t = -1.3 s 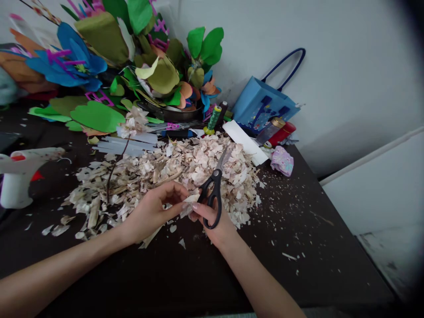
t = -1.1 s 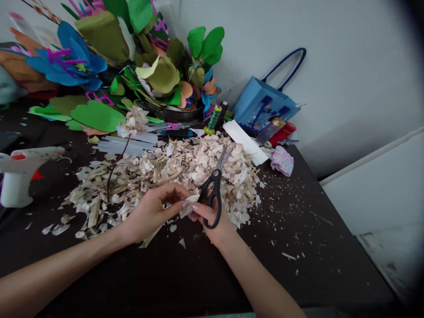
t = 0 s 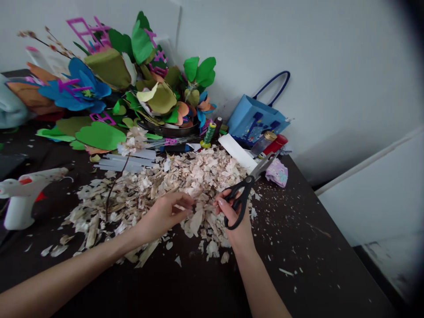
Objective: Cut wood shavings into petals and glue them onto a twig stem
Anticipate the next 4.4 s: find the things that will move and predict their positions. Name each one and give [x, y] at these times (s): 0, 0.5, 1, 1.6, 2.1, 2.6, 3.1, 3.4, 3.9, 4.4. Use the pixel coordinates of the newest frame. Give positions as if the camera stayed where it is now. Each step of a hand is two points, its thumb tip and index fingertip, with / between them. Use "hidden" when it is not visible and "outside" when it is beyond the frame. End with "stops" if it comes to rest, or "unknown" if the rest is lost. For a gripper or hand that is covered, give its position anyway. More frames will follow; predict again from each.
black-handled scissors: [248, 182] [256, 181] [254, 181] [247, 181] [223, 187] [219, 192] [216, 191] [214, 191] [213, 192] [207, 195]
small pinkish-white wood shaving: hidden hidden [197, 163] [193, 160] [184, 194] [184, 206] [183, 208] [182, 211] [181, 215] [177, 216]
left hand: [192, 210]/[193, 207] [196, 165]/[195, 167] [201, 161]/[195, 162] [191, 154]/[189, 156] [175, 194]/[174, 187] [175, 206]/[175, 199] [179, 207]/[176, 204] [180, 210]/[176, 207] [178, 209]/[176, 208] [180, 221]/[175, 221]
right hand: [219, 198]/[224, 194] [225, 197]/[229, 195] [225, 197]/[229, 195] [219, 199]/[223, 196] [195, 212]/[201, 203] [188, 215]/[195, 207] [186, 214]/[193, 206] [186, 217]/[192, 208] [184, 219]/[190, 210] [181, 221]/[186, 214]

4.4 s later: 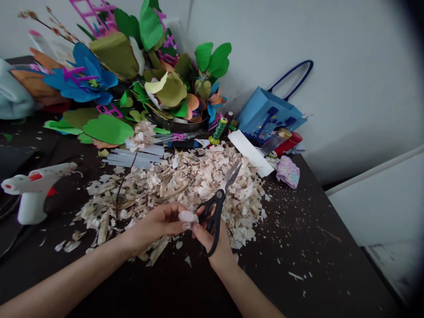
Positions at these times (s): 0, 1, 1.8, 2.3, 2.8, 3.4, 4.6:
black-handled scissors: [219, 196] [220, 195] [221, 194] [220, 194] [221, 194] [223, 194] [192, 215]
small pinkish-white wood shaving: [188, 217] [189, 219] [189, 218] [189, 217] [190, 220] [189, 219] [163, 179]
left hand: [193, 224]/[187, 222] [194, 231]/[192, 228] [195, 229]/[193, 227] [194, 226]/[191, 227] [191, 223]/[191, 222] [193, 230]/[188, 225] [161, 180]/[159, 180]
right hand: [193, 223]/[197, 214] [192, 225]/[198, 216] [197, 224]/[199, 214] [194, 226]/[198, 215] [195, 227]/[198, 216] [195, 226]/[201, 214] [191, 240]/[196, 245]

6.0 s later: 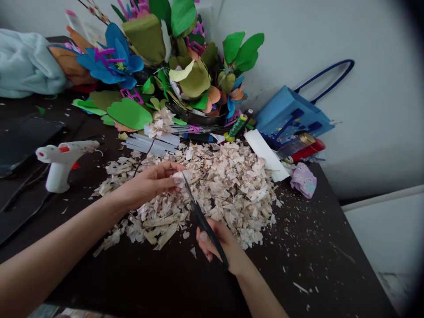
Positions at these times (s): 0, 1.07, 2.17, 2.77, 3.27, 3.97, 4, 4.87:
black-handled scissors: [196, 208] [204, 200] [214, 194] [220, 191] [235, 184] [235, 178] [234, 179] [213, 184]
small pinkish-white wood shaving: [181, 178] [169, 169] hidden [188, 187] [191, 180] [176, 180] [177, 183] [185, 224]
left hand: [183, 178]/[184, 172] [175, 168]/[173, 167] [179, 179]/[181, 183] [190, 186]/[183, 187] [191, 182]/[184, 182] [173, 182]/[168, 181] [174, 185]/[170, 184] [187, 228]/[186, 220]
right hand: [197, 232]/[202, 240] [204, 225]/[209, 234] [212, 219]/[214, 228] [216, 213]/[216, 226] [225, 205]/[220, 216] [208, 201]/[213, 203] [206, 202]/[212, 204] [185, 224]/[196, 215]

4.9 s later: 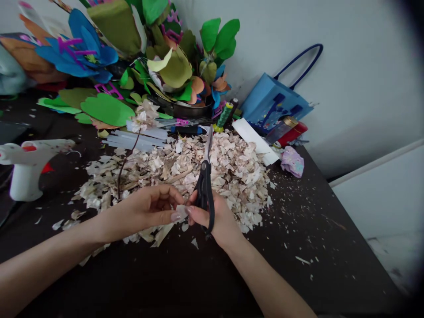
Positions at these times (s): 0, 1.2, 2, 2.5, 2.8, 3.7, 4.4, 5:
small pinkish-white wood shaving: [182, 213] [184, 211] [182, 208] [181, 209] [182, 208] [181, 208] [182, 207] [181, 200]
left hand: [184, 216]/[182, 209] [188, 212]/[183, 214] [187, 207]/[183, 215] [186, 212]/[181, 214] [184, 219]/[181, 213] [187, 207]/[180, 214] [188, 209]/[179, 213] [185, 201]/[179, 204]
right hand: [181, 212]/[192, 203] [186, 205]/[195, 200] [188, 201]/[197, 198] [184, 204]/[194, 199] [186, 202]/[194, 198] [186, 201]/[194, 198] stops

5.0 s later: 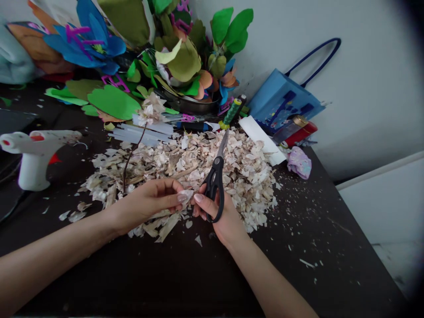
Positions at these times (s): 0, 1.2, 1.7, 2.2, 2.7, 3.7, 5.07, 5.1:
black-handled scissors: [218, 164] [213, 167] [218, 165] [217, 164] [194, 176] [181, 194] stops
small pinkish-white wood shaving: [187, 196] [186, 195] [186, 197] [180, 186] [164, 164] [158, 155] [162, 158] [162, 158]
left hand: [191, 197]/[184, 200] [186, 192]/[183, 196] [191, 198]/[184, 201] [184, 186]/[180, 190] [168, 161]/[163, 169] [163, 154]/[161, 161] [166, 158]/[161, 163] [166, 157]/[161, 163]
right hand: [194, 195]/[202, 194] [185, 206]/[196, 197] [190, 201]/[200, 195] [196, 197]/[200, 197] [206, 205]/[189, 219] [186, 230]/[184, 232] [182, 226]/[186, 233] [182, 226]/[186, 233]

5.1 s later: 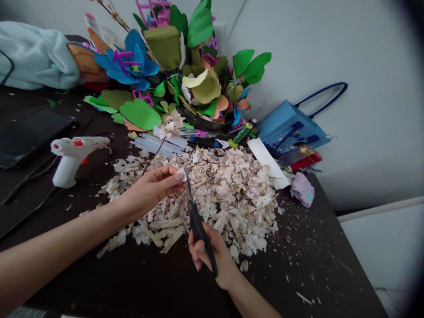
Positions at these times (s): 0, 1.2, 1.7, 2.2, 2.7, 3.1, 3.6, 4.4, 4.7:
black-handled scissors: [193, 208] [193, 209] [196, 210] [196, 212] [195, 211] [195, 211] [195, 212] [196, 222] [195, 223]
small pinkish-white wood shaving: [181, 175] [181, 176] [181, 179] [181, 182] [179, 182] [180, 182] [177, 184] [166, 195] [164, 198]
left hand: [186, 175]/[178, 179] [185, 178]/[180, 180] [186, 181]/[181, 184] [186, 183]/[181, 186] [185, 183]/[179, 186] [184, 184]/[179, 186] [180, 188]/[177, 187] [171, 199]/[167, 198] [167, 200]/[162, 200]
right hand: [193, 242]/[192, 248] [193, 244]/[193, 250] [202, 245]/[194, 247] [201, 246]/[197, 248] [199, 244]/[199, 248] [197, 244]/[197, 248] [197, 249]/[201, 252] [204, 260]/[211, 260] [201, 264]/[210, 263]

